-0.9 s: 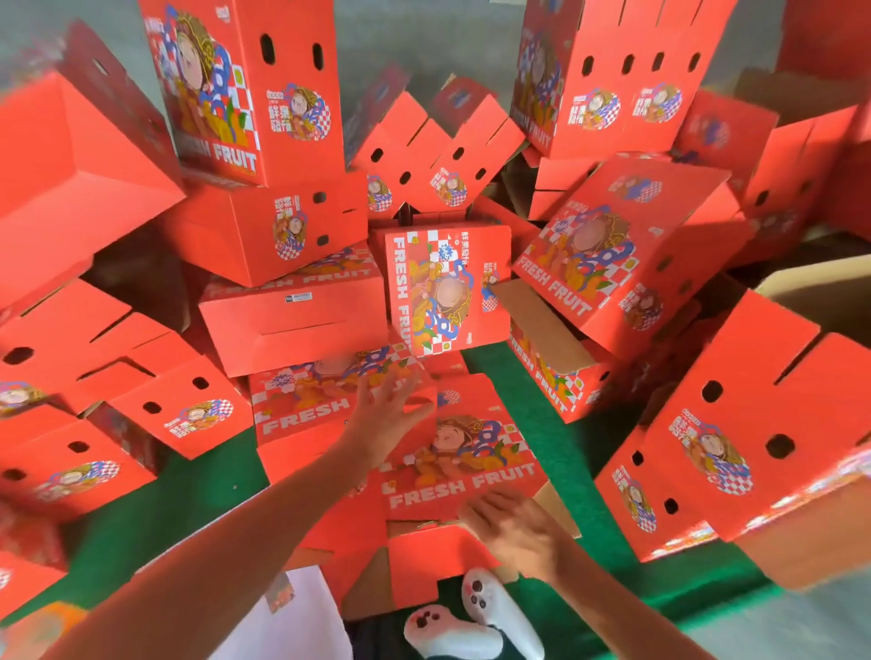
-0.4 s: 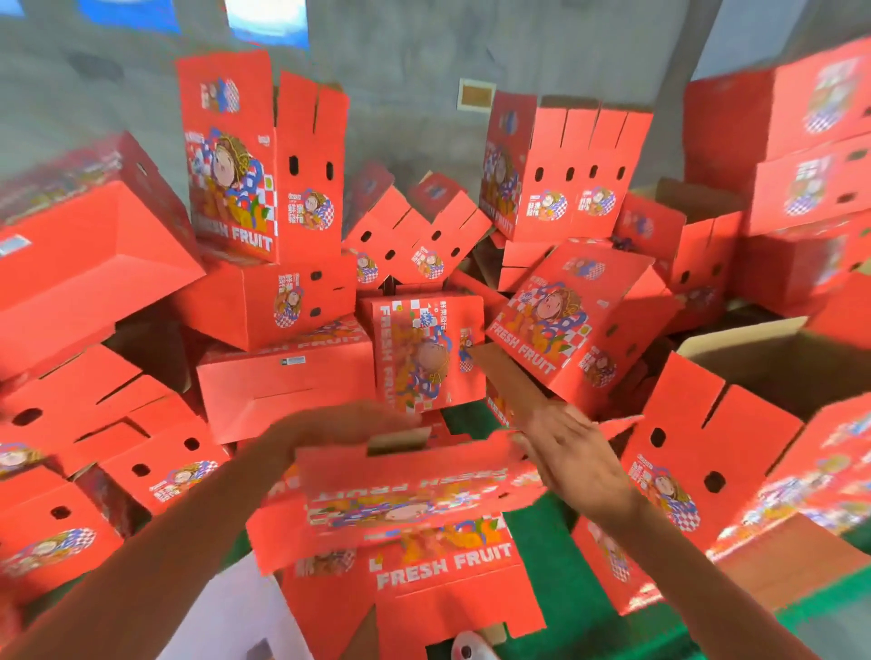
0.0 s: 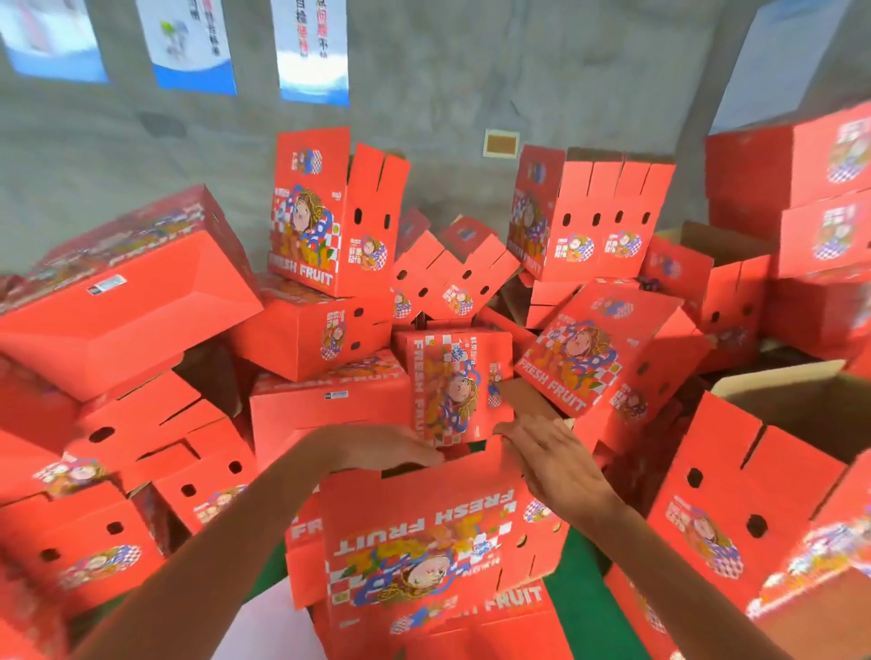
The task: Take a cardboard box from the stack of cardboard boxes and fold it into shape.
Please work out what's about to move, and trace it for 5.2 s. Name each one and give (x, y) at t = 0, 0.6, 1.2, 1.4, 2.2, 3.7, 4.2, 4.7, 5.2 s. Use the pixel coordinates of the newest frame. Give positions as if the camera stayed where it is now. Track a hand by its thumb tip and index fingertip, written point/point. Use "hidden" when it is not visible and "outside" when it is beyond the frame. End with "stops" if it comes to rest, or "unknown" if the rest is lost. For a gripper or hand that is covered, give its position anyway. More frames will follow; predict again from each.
red Fresh Fruit cardboard box: (429, 544) (495, 553) (496, 549) (492, 545) (478, 536) (464, 552) (480, 503) (409, 234) (321, 203)
left hand: (452, 451)/(444, 456) (390, 435)/(395, 450) (436, 461)/(445, 445) (441, 488)/(437, 431) (428, 451)/(459, 418) (448, 478)/(422, 449) (438, 415)/(423, 414) (364, 312)/(331, 256) (311, 275)/(286, 229)
right hand: (511, 440)/(499, 429) (488, 491)/(532, 506) (500, 504)/(521, 454) (505, 498)/(525, 445) (533, 453)/(535, 467) (544, 494)/(555, 531) (492, 391)/(512, 412) (393, 254)/(370, 208) (338, 242)/(319, 216)

